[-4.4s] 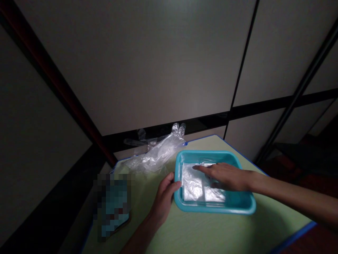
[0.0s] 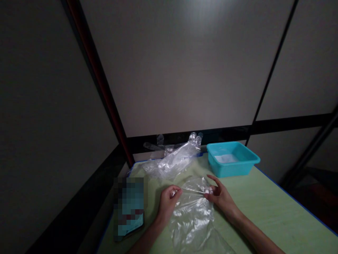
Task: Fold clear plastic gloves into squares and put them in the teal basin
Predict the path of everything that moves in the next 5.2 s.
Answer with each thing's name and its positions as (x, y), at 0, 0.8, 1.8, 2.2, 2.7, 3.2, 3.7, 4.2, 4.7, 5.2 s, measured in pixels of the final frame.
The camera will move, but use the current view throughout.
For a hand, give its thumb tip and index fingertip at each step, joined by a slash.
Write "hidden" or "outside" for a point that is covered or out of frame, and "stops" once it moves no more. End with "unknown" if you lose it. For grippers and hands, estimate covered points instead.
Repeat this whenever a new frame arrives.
clear plastic glove: (194, 214) (196, 210) (197, 207) (201, 212) (202, 212) (199, 213) (199, 212) (199, 213) (198, 211) (202, 213)
left hand: (184, 190)/(181, 194) (177, 188)/(174, 182) (200, 223)/(200, 200) (199, 234)/(203, 205) (199, 230)/(202, 202) (199, 229)/(202, 202) (199, 229)/(201, 202) (195, 232)/(195, 200) (224, 208)/(218, 186) (202, 207)/(197, 187)
right hand: (204, 196)/(207, 177) (219, 182)/(222, 172) (213, 200)/(212, 202) (223, 188)/(218, 189) (223, 200)/(220, 200) (209, 202)/(200, 187) (215, 206)/(213, 187) (219, 205)/(217, 187) stops

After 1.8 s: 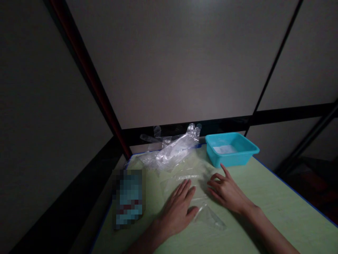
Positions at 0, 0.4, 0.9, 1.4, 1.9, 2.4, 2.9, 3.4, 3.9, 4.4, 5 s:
clear plastic glove: (194, 195) (198, 200) (198, 200) (196, 201) (196, 200) (196, 201) (195, 199) (199, 201) (204, 212) (200, 210) (201, 211)
left hand: (196, 210)/(197, 189) (195, 220)/(200, 194) (196, 216)/(199, 191) (196, 215)/(199, 191) (195, 216)/(198, 191) (192, 218)/(192, 189) (221, 196)/(215, 176) (199, 195)/(194, 177) (207, 212)/(202, 187) (178, 207)/(180, 186) (204, 196)/(198, 177)
right hand: (210, 189)/(209, 191) (219, 178)/(215, 178) (219, 188)/(217, 189) (206, 190)/(197, 176) (211, 195)/(210, 176) (215, 193)/(214, 176) (215, 194)/(214, 178) (217, 193)/(213, 176) (204, 187)/(199, 173) stops

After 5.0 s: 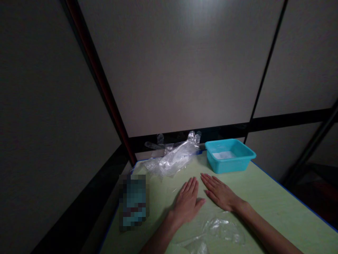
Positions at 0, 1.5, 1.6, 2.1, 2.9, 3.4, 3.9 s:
clear plastic glove: (202, 215) (199, 213) (200, 213) (200, 213) (203, 203) (202, 202) (200, 202)
left hand: (205, 200)/(199, 182) (173, 193)/(177, 184) (172, 192)/(176, 184) (172, 194)/(178, 185) (202, 241)/(205, 223) (204, 244)/(206, 223) (189, 208)/(190, 196)
right hand: (206, 191)/(200, 178) (213, 186)/(204, 176) (214, 186)/(204, 177) (211, 189)/(204, 183) (233, 247)/outside (220, 235)/(219, 240) (210, 205)/(207, 198)

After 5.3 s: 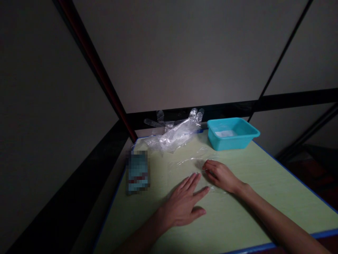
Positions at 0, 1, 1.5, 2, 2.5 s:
clear plastic glove: (199, 174) (197, 175) (199, 177) (198, 177) (195, 185)
left hand: (203, 214)/(210, 189) (209, 237)/(211, 197) (206, 235)/(206, 193) (211, 245)/(210, 199) (179, 176)/(183, 164)
right hand: (208, 173)/(203, 175) (195, 166)/(195, 171) (201, 162)/(198, 165) (201, 160)/(200, 164) (200, 154)/(195, 148)

